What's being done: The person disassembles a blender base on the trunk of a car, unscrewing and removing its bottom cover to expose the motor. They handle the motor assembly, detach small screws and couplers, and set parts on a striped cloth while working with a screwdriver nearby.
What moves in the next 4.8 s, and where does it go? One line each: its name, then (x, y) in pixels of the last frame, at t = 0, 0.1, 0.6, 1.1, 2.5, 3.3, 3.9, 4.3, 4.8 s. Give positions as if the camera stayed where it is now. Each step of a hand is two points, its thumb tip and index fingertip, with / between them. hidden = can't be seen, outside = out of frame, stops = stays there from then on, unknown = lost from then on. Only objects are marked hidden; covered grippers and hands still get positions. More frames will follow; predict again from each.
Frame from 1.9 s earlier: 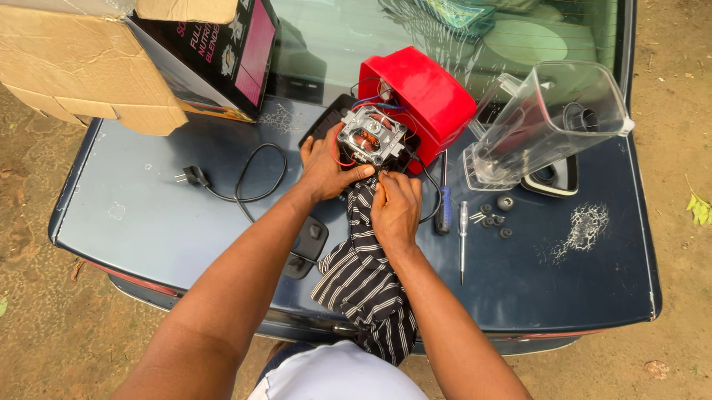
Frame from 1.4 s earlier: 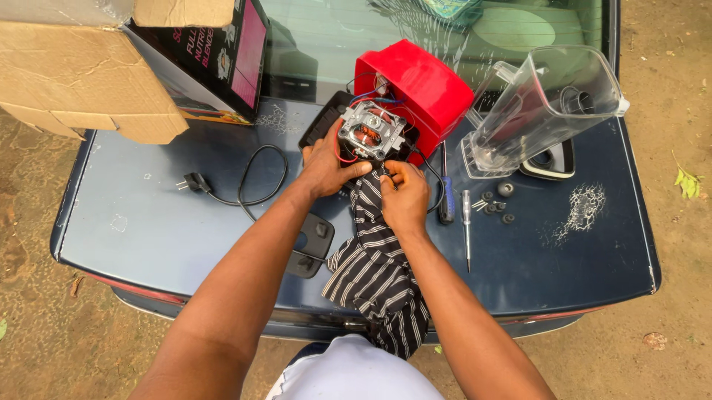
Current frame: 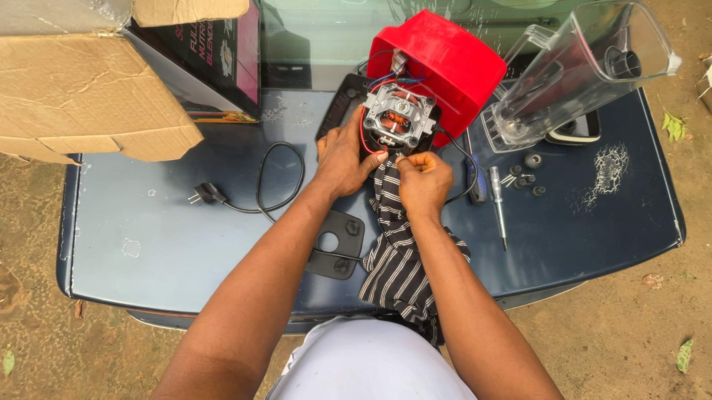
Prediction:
black and white striped cloth: (398, 262) (399, 262) (399, 263) (399, 266) (391, 258) (396, 256) (416, 241) (410, 258) (416, 254)
left hand: (385, 160)/(360, 104) (386, 159)/(359, 104) (385, 160)/(362, 105) (393, 159)/(360, 107) (389, 154)/(354, 99) (371, 151)/(358, 99) (363, 168)/(342, 117) (386, 177)/(345, 107) (382, 164)/(349, 111)
right hand: (400, 156)/(403, 163) (401, 156)/(404, 163) (399, 158)/(404, 167) (400, 159)/(402, 168) (392, 152)/(397, 163) (389, 174)/(390, 164) (446, 172)/(448, 165) (396, 197)/(398, 162) (389, 190)/(399, 160)

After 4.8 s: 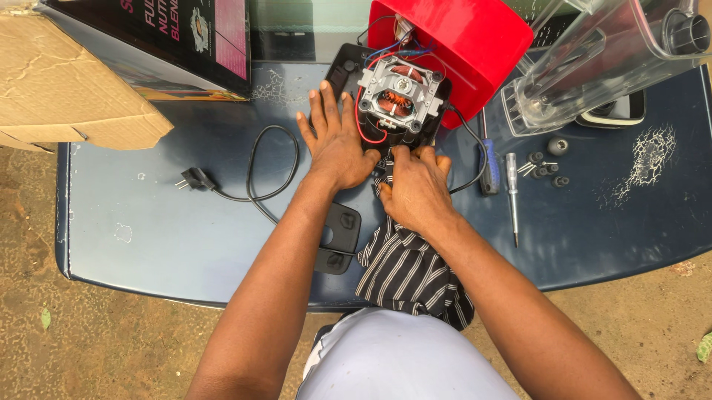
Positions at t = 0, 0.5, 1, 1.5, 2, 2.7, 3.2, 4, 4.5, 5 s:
black and white striped cloth: (409, 267) (413, 254) (407, 256) (413, 255) (413, 255) (410, 254) (414, 256) (414, 247) (401, 246) (407, 251)
left hand: (377, 158)/(339, 93) (398, 168)/(342, 96) stops
right hand: (382, 191)/(395, 155) (428, 177)/(435, 157) (388, 174)/(408, 152) (390, 184)/(414, 153) (398, 188)/(416, 151) (388, 182)/(420, 139) (393, 181)/(422, 136) (416, 172)/(437, 126) (392, 176)/(430, 124) (389, 179)/(422, 129)

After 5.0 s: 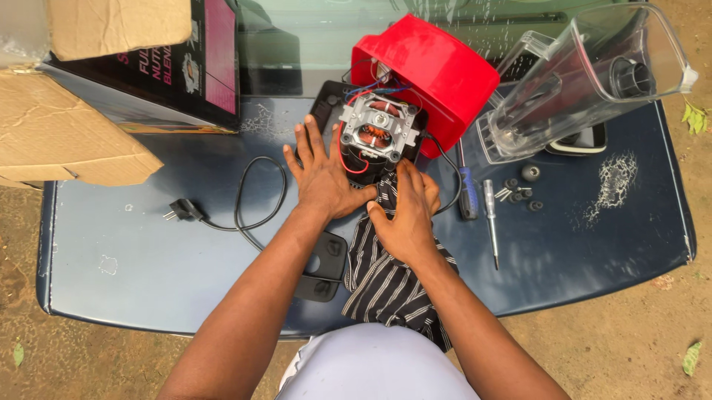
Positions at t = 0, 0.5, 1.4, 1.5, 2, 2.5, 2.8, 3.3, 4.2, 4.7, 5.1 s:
black and white striped cloth: (389, 278) (401, 283) (402, 265) (398, 264) (388, 254) (381, 265) (376, 269) (379, 272) (376, 272) (397, 248) (383, 262)
left hand: (375, 196)/(331, 123) (376, 191)/(329, 124) (365, 198)/(324, 129) (365, 197)/(325, 128) (353, 190)/(324, 120) (329, 175)/(312, 112) (330, 177)/(316, 115) (327, 178)/(306, 120) (328, 178)/(304, 119) (328, 176)/(307, 121) (329, 177)/(316, 157)
right hand: (371, 209)/(400, 162) (406, 230)/(412, 211) (429, 208)/(432, 181) (414, 207)/(414, 178) (384, 196)/(381, 172) (347, 209)/(349, 164) (332, 209)/(345, 158) (338, 203)/(343, 161) (341, 197)/(338, 166) (419, 191)/(429, 177) (361, 207)/(352, 172)

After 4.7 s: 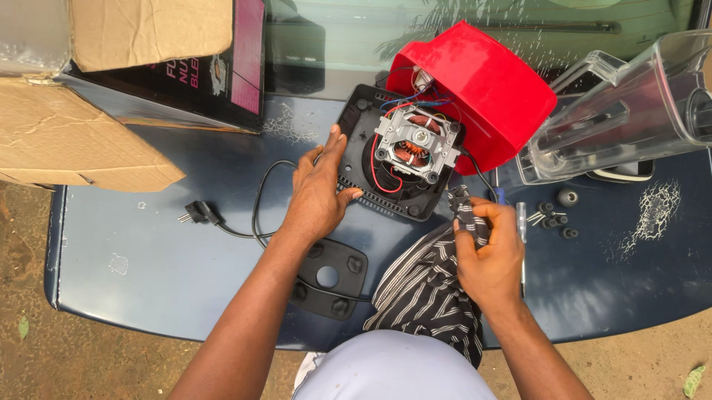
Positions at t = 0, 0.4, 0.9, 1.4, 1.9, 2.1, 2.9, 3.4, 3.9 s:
black and white striped cloth: (432, 287) (415, 300) (409, 305) (411, 315) (409, 323) (405, 325) (406, 325) (405, 319) (409, 327)
left hand: (358, 197)/(340, 136) (359, 197)/(346, 174) (357, 196)/(343, 177) (358, 198)/(344, 184) (357, 201)/(345, 183) (356, 203)/(343, 190) stops
right hand: (461, 225)/(473, 211) (393, 235)/(387, 197) (385, 228)/(386, 196) (396, 242)/(388, 202) (369, 248)/(377, 205) (364, 253)/(369, 201) (373, 250)/(379, 190) (367, 251)/(375, 190) (383, 259)/(391, 198)

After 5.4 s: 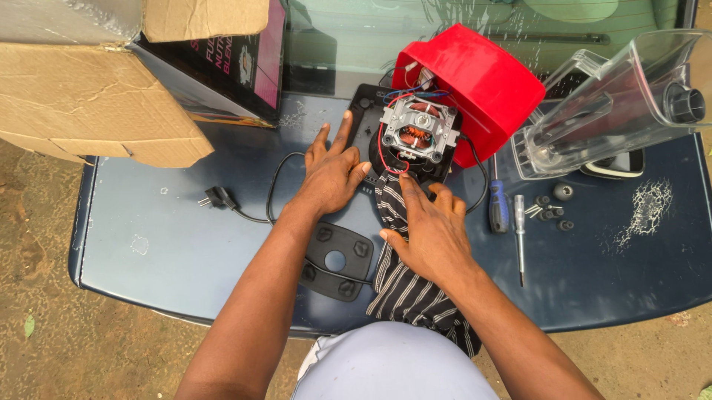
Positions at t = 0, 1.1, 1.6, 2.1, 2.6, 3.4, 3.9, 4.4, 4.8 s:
black and white striped cloth: (409, 284) (412, 279) (417, 277) (418, 271) (418, 273) (432, 277) (427, 285) (440, 271) (436, 268)
left hand: (368, 168)/(354, 173) (362, 171)/(357, 172) (417, 181)/(385, 97) (393, 166)/(382, 105) (394, 166)/(381, 107) (396, 172)/(384, 110) (395, 171)/(383, 110) (397, 171)/(382, 109) (403, 170)/(381, 107)
right hand: (384, 236)/(408, 174) (383, 229)/(427, 170) (388, 213)/(420, 170) (416, 200)/(418, 180) (436, 202)/(437, 181) (413, 199)/(424, 194) (418, 208)/(419, 191) (442, 170)/(469, 115) (433, 182)/(464, 121)

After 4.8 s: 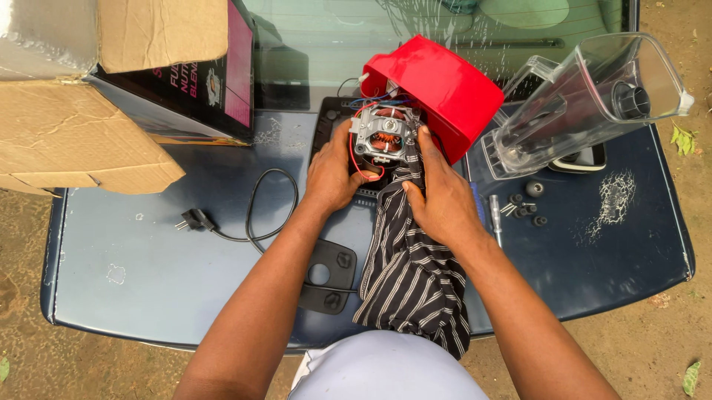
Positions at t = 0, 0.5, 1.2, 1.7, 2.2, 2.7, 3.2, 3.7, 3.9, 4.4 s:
black and white striped cloth: (414, 269) (409, 273) (410, 273) (414, 283) (415, 258) (406, 274) (408, 277) (409, 280) stops
right hand: (405, 187)/(428, 126) (393, 192)/(406, 140) (424, 178)/(413, 119) (448, 239)/(422, 202) (447, 210)/(454, 174) (410, 205)/(408, 189) (409, 211)/(406, 183) (408, 208)/(404, 196) (410, 215)/(405, 204) (416, 215)/(410, 200)

